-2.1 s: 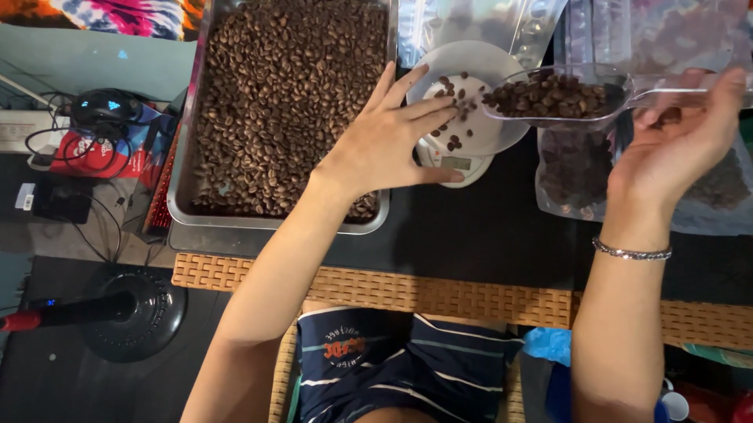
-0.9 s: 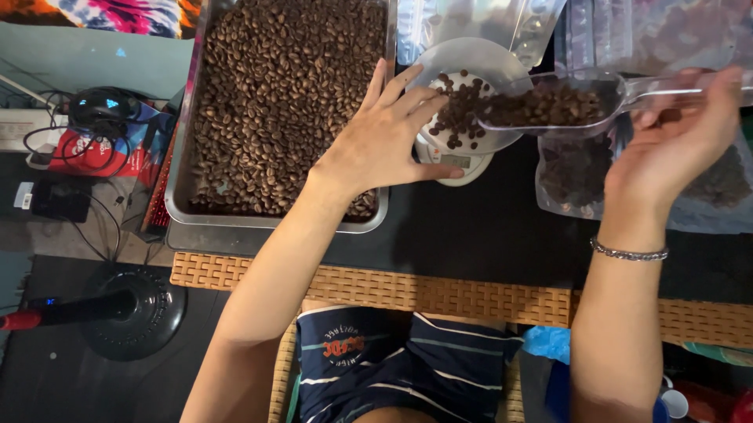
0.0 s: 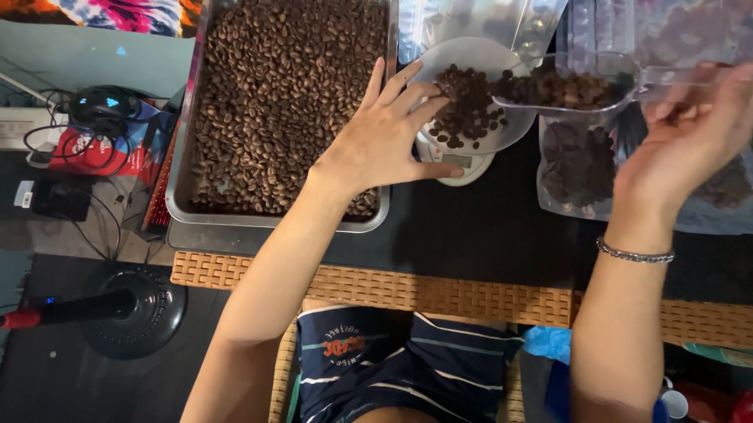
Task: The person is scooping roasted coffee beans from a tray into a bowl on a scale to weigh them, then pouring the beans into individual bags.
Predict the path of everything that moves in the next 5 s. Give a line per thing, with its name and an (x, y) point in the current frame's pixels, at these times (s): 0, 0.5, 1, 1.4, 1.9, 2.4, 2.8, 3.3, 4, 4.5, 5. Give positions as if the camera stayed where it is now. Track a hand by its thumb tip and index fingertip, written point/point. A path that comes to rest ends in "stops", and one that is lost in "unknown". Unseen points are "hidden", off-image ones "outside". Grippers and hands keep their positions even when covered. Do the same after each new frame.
clear plastic scoop: (588, 85) (584, 103) (552, 92) (565, 96) (587, 86) (576, 97) (589, 91) (590, 89) (580, 98) (583, 96) (584, 91)
left hand: (459, 175)/(449, 97) (460, 178)/(449, 93) (460, 177)/(446, 92) (461, 176)/(447, 84) (455, 133)/(444, 52) (449, 125)/(444, 57) (466, 150)/(464, 116) (454, 130)/(460, 85) (444, 118)/(444, 79) stops
right hand: (737, 85)/(696, 74) (733, 88)/(695, 91) (685, 74)/(652, 78) (709, 78)/(666, 82) (736, 83)/(691, 87) (732, 82)/(680, 76) (741, 88)/(689, 97) (743, 88)/(694, 103) (732, 91)/(694, 70) stops

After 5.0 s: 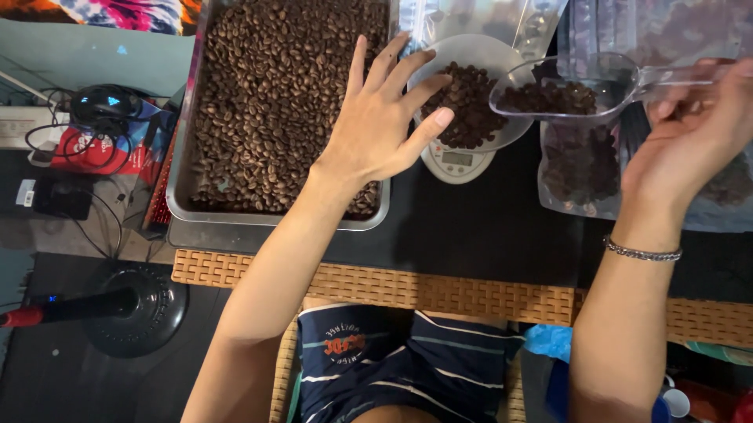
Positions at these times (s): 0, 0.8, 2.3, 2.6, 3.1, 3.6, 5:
clear plastic scoop: (586, 88) (593, 80) (564, 100) (571, 94) (595, 87) (596, 87) (587, 91)
left hand: (448, 116)/(447, 82) (447, 114)/(447, 81) (448, 115)/(445, 82) (448, 114)/(447, 82) (476, 154)/(470, 118) (426, 121)/(450, 69) (427, 100)/(433, 78)
right hand: (737, 83)/(695, 72) (747, 81)/(705, 82) (712, 73)/(667, 73) (727, 73)/(677, 76) outside/(693, 115) (749, 79)/(701, 100) (729, 77)/(682, 99)

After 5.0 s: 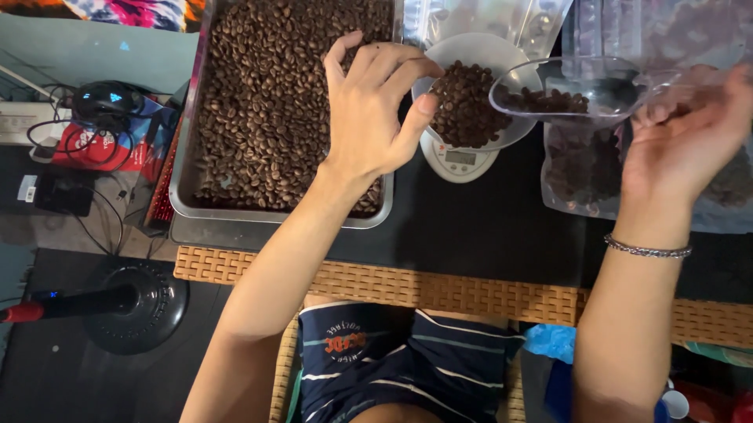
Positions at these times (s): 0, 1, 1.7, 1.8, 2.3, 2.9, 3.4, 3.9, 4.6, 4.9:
clear plastic scoop: (591, 90) (605, 85) (600, 98) (598, 97) (498, 87) (361, 87) (329, 104) stops
silver and clear zip pouch: (495, 18) (495, 18) (495, 18) (495, 18) (495, 18) (495, 18) (495, 18) (495, 18) outside outside
left hand: (433, 97)/(438, 75) (448, 134)/(469, 77) (451, 126)/(459, 91) (451, 127)/(458, 88) (396, 56)/(429, 43) (334, 27)/(345, 11) (304, 70)/(305, 60) (339, 36)/(317, 24) (402, 76)/(402, 59) (402, 66)/(398, 54)
right hand: (734, 77)/(687, 98) (750, 88)/(705, 88) (752, 82)/(701, 83) (744, 83)/(698, 84) (588, 104)/(589, 100) (385, 229)/(405, 175) (445, 180)/(447, 162) (553, 25)/(565, 6) (565, 17)/(574, 33) outside/(631, 24)

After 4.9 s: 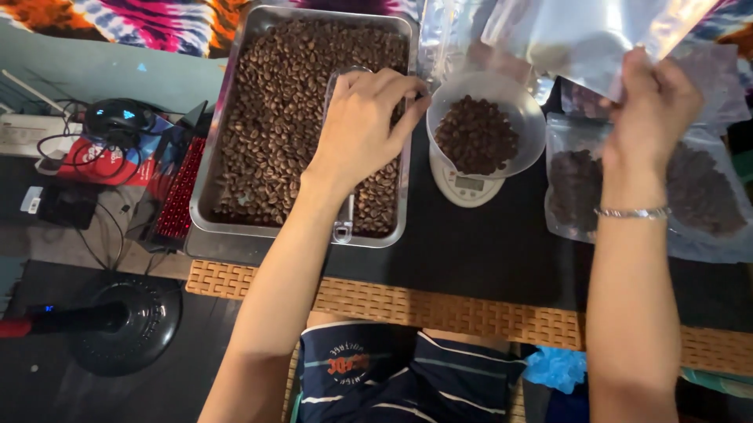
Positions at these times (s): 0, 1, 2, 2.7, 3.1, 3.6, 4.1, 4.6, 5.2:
silver and clear zip pouch: (588, 29) (494, 176) (463, 218) (442, 236) (431, 249) (425, 256) (453, 269) (501, 263) (494, 277)
left hand: (428, 101)/(423, 90) (453, 118)/(467, 109) (468, 168)/(472, 163) (471, 183)/(435, 194) (482, 198)/(451, 207) (486, 204)/(445, 216) (505, 229)/(470, 225) (513, 197)/(535, 208) (462, 181)/(500, 194)
right hand: (630, 51)/(627, 74) (533, 186)/(522, 141) (496, 165)/(502, 161) (488, 181)/(491, 178) (483, 206)/(490, 198) (484, 217)/(482, 210) (485, 229)/(488, 217) (524, 227)/(516, 212) (529, 175)/(504, 240)

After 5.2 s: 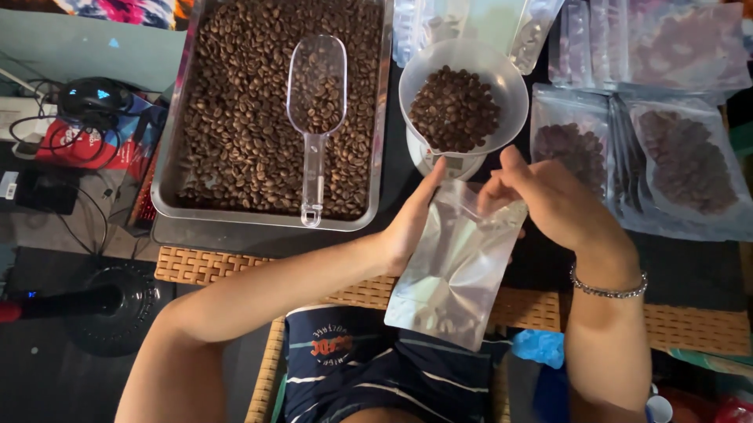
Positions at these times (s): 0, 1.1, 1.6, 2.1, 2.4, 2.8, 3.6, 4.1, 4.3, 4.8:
translucent plastic bowl with spout: (464, 98) (464, 98) (464, 98) (465, 97) (467, 96) (489, 85) (462, 98) stops
silver and clear zip pouch: (456, 264) (444, 276) (448, 267) (447, 261) (449, 254) (449, 249) (449, 249) (445, 266) (442, 263) (439, 264)
left hand: (436, 160)/(482, 172) (443, 172)/(486, 200) (437, 170)/(506, 209) (431, 163)/(494, 173) (427, 155)/(495, 168) (418, 151)/(502, 182) (423, 153)/(471, 167) (448, 180)/(504, 217) (440, 185)/(473, 218) (444, 187)/(475, 216)
right hand: (504, 152)/(481, 221) (482, 176)/(443, 214) (576, 101)/(546, 114) (500, 115)/(494, 120) (518, 115)/(507, 99) (550, 113)/(535, 91) (543, 129)/(513, 135) (476, 168)/(457, 228) (487, 153)/(447, 210) (464, 235)/(445, 240)

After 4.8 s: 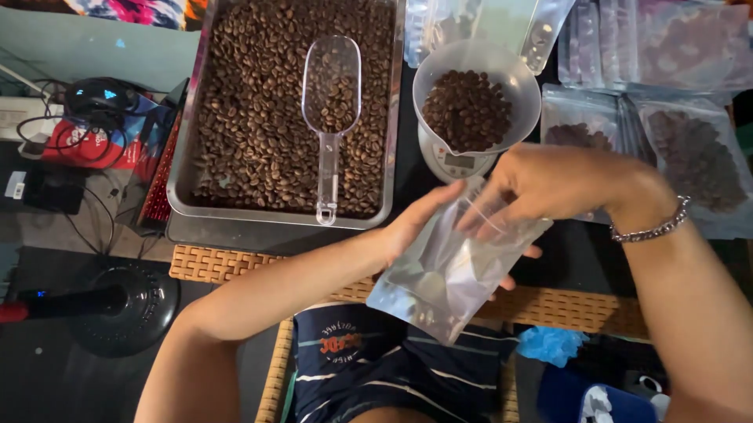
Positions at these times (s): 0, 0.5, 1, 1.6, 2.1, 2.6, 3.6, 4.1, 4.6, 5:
translucent plastic bowl with spout: (476, 98) (476, 98) (476, 98) (499, 84) (520, 84) (534, 85) (546, 87) stops
silver and clear zip pouch: (453, 261) (455, 269) (454, 243) (467, 236) stops
left hand: (458, 185)/(488, 214) (473, 216)/(525, 261) (458, 185)/(511, 195) (470, 181)/(518, 199) (465, 178)/(520, 202) (452, 162)/(521, 192) (455, 161)/(494, 173) (451, 158)/(480, 157) (451, 157)/(474, 152) (450, 160)/(463, 149)
right hand: (479, 232)/(459, 238) (489, 254)/(492, 262) (533, 75)/(559, 44) (560, 93)/(534, 88) (588, 94)/(566, 77) (604, 96)/(584, 71) (626, 103)/(611, 67) (622, 103)/(608, 68) (617, 104)/(602, 70) (619, 110)/(611, 73)

